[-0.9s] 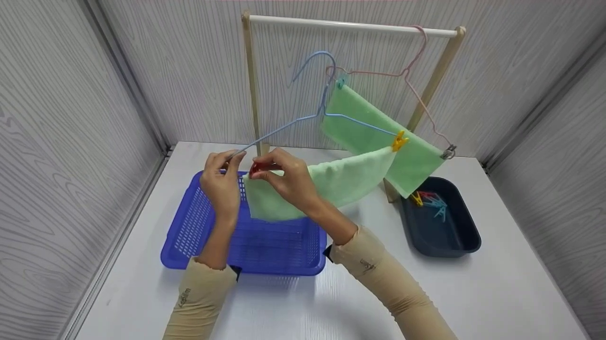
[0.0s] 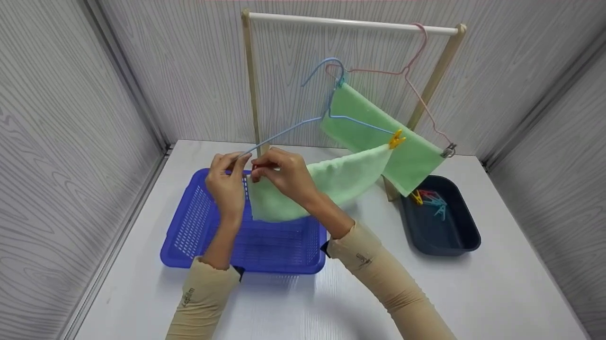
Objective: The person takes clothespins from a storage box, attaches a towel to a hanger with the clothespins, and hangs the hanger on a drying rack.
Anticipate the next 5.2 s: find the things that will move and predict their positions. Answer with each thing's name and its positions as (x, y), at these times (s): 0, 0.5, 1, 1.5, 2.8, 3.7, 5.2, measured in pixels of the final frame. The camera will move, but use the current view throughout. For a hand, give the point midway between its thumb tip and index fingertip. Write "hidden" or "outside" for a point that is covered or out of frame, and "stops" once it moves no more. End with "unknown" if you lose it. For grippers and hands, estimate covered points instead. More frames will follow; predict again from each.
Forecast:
yellow clothespin: (397, 140) (401, 143) (403, 146) (405, 146) (402, 144) (402, 145) (410, 151)
right hand: (251, 164) (249, 168) (250, 168) (251, 167) (333, 156) (413, 132) (407, 145)

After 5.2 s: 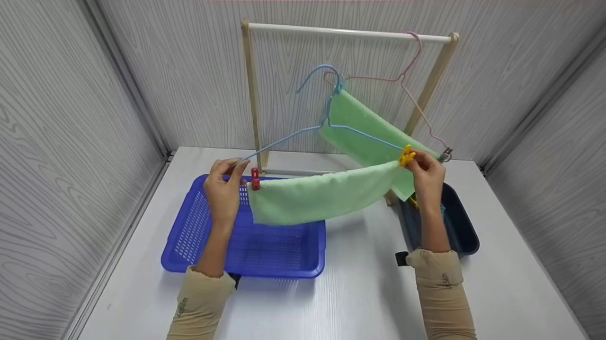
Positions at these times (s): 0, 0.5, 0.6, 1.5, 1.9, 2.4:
blue wire hanger: (326, 125) (333, 121) (335, 123) (343, 117) (348, 114) (352, 95)
light green towel: (326, 195) (333, 196) (334, 196) (341, 196) (344, 193) (352, 180)
red clothespin: (256, 178) (261, 175) (261, 173) (268, 165) (273, 159) (279, 139)
yellow clothespin: (406, 156) (417, 160) (418, 162) (426, 166) (431, 166) (439, 154)
left hand: (241, 157) (236, 154) (235, 154) (230, 156) (234, 155) (241, 134)
right hand: (403, 150) (414, 155) (415, 156) (423, 162) (430, 160) (440, 151)

